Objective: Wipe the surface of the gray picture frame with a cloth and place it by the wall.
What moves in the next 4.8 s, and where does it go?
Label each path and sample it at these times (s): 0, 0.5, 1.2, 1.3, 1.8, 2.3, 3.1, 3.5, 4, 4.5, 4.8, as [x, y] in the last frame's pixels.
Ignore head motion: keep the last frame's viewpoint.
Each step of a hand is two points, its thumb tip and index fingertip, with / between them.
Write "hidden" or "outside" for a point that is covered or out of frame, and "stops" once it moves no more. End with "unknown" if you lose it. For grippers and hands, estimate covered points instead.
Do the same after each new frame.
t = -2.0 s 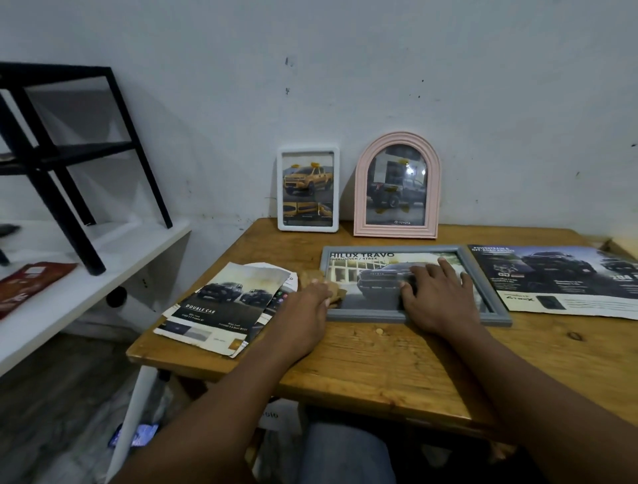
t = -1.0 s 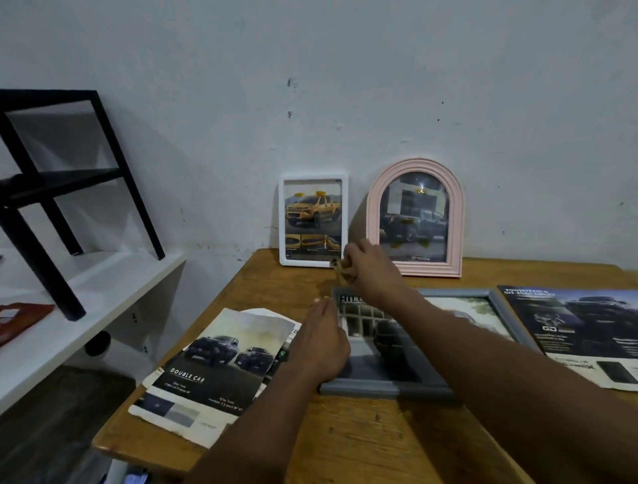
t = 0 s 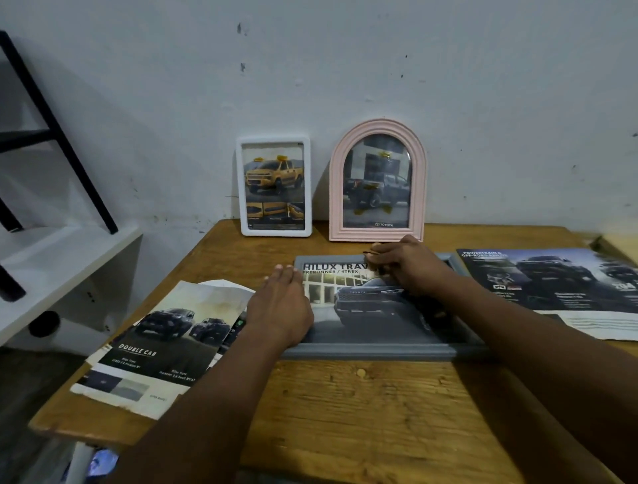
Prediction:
brown cloth: [380, 261] [378, 270] [432, 270] [439, 270] [460, 274] [488, 324] [621, 396] stops
gray picture frame: [384, 304] [384, 304] [384, 304] [384, 304] [384, 304] [384, 304] [387, 301] [387, 306] [393, 306] [453, 229] [540, 202]
left hand: [303, 290]/[297, 262] [301, 292]/[295, 265] [303, 293]/[296, 265] [302, 293]/[296, 266] [439, 314]/[421, 292] [429, 308]/[424, 291] [348, 287]/[327, 267] [316, 297]/[299, 280] [316, 293]/[302, 272] [334, 230]/[333, 183] [414, 199]/[426, 146]
right hand: [380, 270]/[366, 259] [378, 262]/[368, 256] [426, 269]/[426, 257] [437, 270]/[433, 259] [461, 276]/[449, 267] [487, 313]/[469, 308] [516, 304]/[519, 298] [452, 310]/[486, 290] [467, 301]/[511, 281] [582, 221]/[582, 177] outside

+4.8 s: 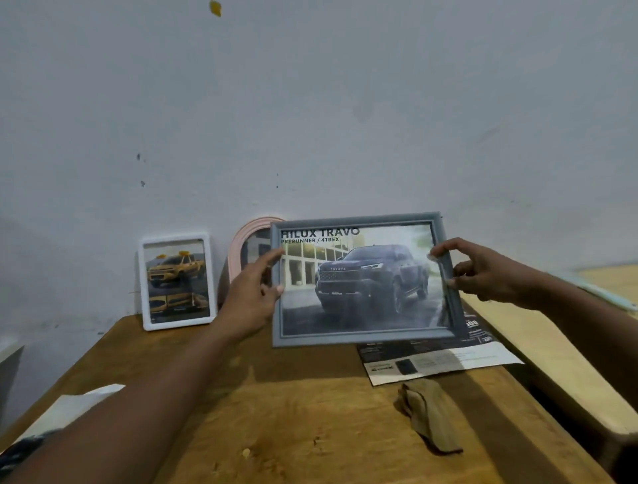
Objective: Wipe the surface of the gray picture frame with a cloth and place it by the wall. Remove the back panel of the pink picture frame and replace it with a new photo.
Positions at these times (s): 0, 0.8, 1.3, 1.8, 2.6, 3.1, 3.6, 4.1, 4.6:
gray picture frame: [364, 279] [372, 263] stops
pink arched picture frame: [251, 254] [251, 254] [251, 254] [251, 254] [243, 267] [278, 335] [245, 394] [252, 419] [255, 411]
brown arched back panel: hidden hidden hidden hidden hidden hidden [279, 368] [275, 405] [283, 408]
arched photo of a dark truck with white back: [255, 251] [255, 251] [255, 251] [255, 251] [255, 278] [296, 323] hidden hidden hidden
left hand: [281, 285]/[283, 245] [320, 281]/[322, 239] [326, 281]/[323, 246] [280, 274]/[268, 244] [230, 292]/[216, 270] [242, 290]/[246, 288] [239, 291]/[252, 311] [233, 373]/[225, 378] [253, 355]/[245, 343]
right hand: [450, 282]/[434, 258] [432, 265]/[422, 248] [427, 263]/[420, 245] [362, 260]/[360, 251] [290, 278]/[297, 260] [314, 271]/[311, 253] [267, 302]/[274, 305] [284, 377]/[294, 363] [268, 355]/[271, 336]

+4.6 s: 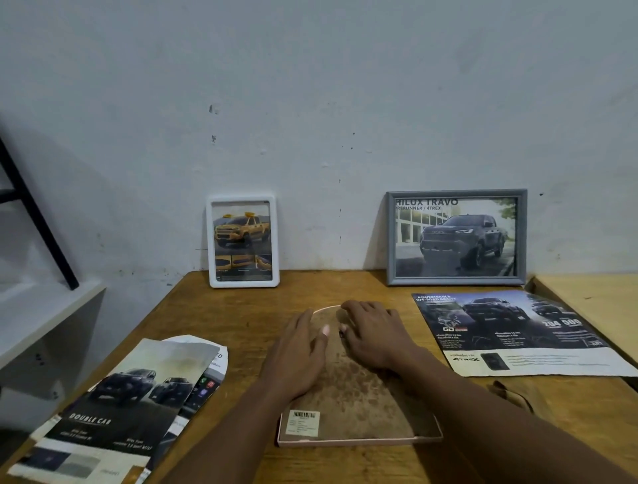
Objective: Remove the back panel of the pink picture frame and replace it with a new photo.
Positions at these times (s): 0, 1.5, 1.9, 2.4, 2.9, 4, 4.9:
brown arched back panel: [356, 379] [352, 359] [347, 336] [453, 277] [461, 326] [447, 340] [447, 340]
arched photo of a dark truck with white back: hidden hidden hidden [366, 367] [366, 367] [340, 367] [557, 312]
left hand: [329, 322]/[316, 308] [335, 319]/[308, 286] [329, 299]/[303, 268] [424, 281]/[398, 254] [442, 329]/[418, 298] [315, 342]/[306, 314] [504, 306]/[485, 277]
right hand: [342, 323]/[342, 305] [333, 279]/[350, 268] [387, 319]/[398, 284] [494, 245]/[495, 224] [489, 310]/[491, 297] [359, 335]/[359, 301] [559, 276]/[548, 253]

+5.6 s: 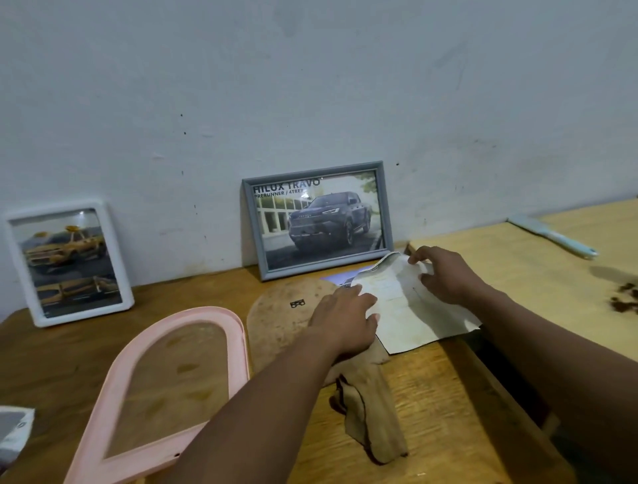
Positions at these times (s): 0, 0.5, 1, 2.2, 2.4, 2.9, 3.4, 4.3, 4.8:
arched photo of a dark truck with white back: [411, 302] [400, 309] [403, 304] stops
arched photo of car dashboard and white car: outside outside outside outside outside [78, 414] [87, 437] [19, 482] [19, 482]
left hand: [375, 312]/[373, 293] [361, 312]/[363, 295] [287, 312]/[287, 278] outside outside [42, 404]/[45, 375] [127, 400]/[132, 371] [259, 361]/[249, 334] [256, 360]/[251, 332]
right hand: [423, 277]/[411, 263] [409, 294]/[399, 285] [304, 288]/[303, 270] outside [0, 438]/outside [191, 314]/[162, 288] [216, 356]/[200, 328] [303, 334]/[341, 300] [295, 333]/[349, 293]

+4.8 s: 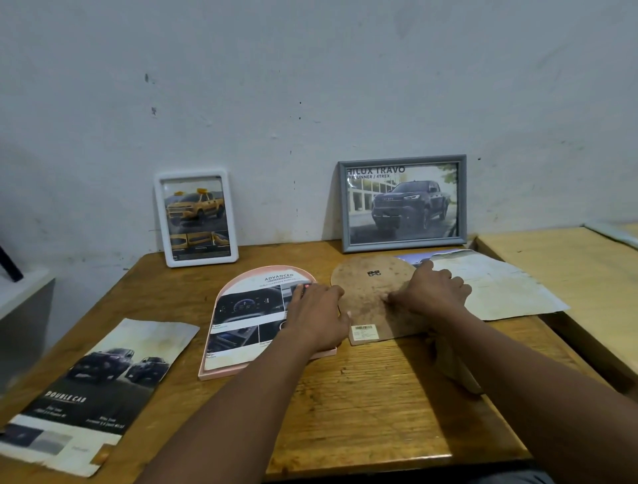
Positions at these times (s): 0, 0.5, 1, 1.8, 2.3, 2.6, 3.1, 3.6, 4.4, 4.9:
pink arched picture frame: [265, 322] [265, 322] [265, 322] [265, 322] [265, 322] [265, 322] [265, 322] [273, 315] [295, 282] [307, 322]
brown arched back panel: [383, 299] [380, 266] [278, 302] [274, 314] [269, 320] [271, 322] [271, 321] [282, 313] hidden hidden
arched photo of car dashboard and white car: [261, 320] [261, 320] [261, 320] hidden hidden hidden hidden hidden hidden [307, 316]
left hand: [351, 309]/[343, 289] [355, 287]/[346, 271] [243, 316]/[240, 303] [241, 308]/[234, 291] [248, 314]/[239, 302] [263, 302]/[251, 278] [277, 322]/[256, 288] [288, 315]/[269, 289] [288, 218]/[270, 203] [260, 313]/[264, 301]
right hand: [381, 295]/[428, 268] [383, 254]/[427, 232] [290, 292]/[328, 267] [293, 294]/[311, 287] [282, 301]/[287, 286] [269, 294]/[284, 281] [280, 303]/[286, 286] [319, 281]/[324, 275] [308, 196]/[304, 196] [337, 294]/[341, 276]

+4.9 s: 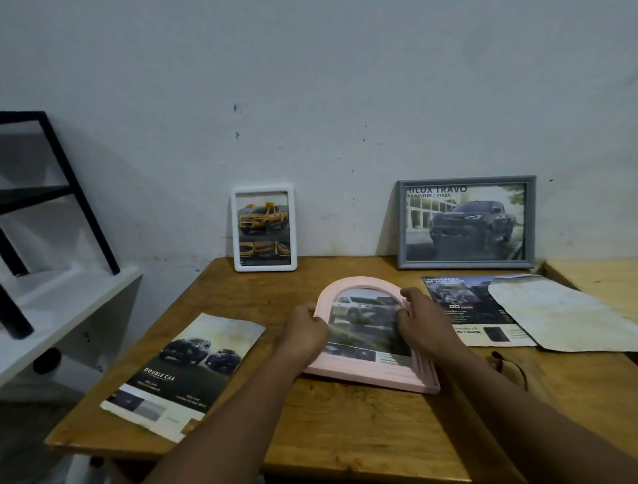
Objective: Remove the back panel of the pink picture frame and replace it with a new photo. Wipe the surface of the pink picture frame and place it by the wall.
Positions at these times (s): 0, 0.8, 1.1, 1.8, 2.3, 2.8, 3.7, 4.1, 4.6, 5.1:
brown cloth: [511, 371] [504, 370] [501, 369] [358, 283] [346, 300] [377, 305] [387, 316] [346, 329] [372, 345] [397, 342]
arched photo of car dashboard and white car: [367, 325] [381, 329] [371, 328] stops
left hand: [321, 319]/[323, 308] [379, 334]/[371, 309] [380, 344]/[371, 314] [332, 305]/[329, 277] [339, 308]/[333, 273] [337, 304]/[328, 277] [335, 300]/[327, 277] [333, 299]/[325, 277] [332, 301]/[325, 280] [337, 303]/[329, 280]
right hand: [396, 308]/[400, 290] [436, 326]/[438, 302] [490, 372]/[493, 343] [367, 283]/[354, 278] [360, 308]/[344, 299] [373, 316]/[381, 312] [401, 328]/[379, 312] [347, 338]/[344, 333] [393, 351]/[371, 352] [409, 354]/[397, 350]

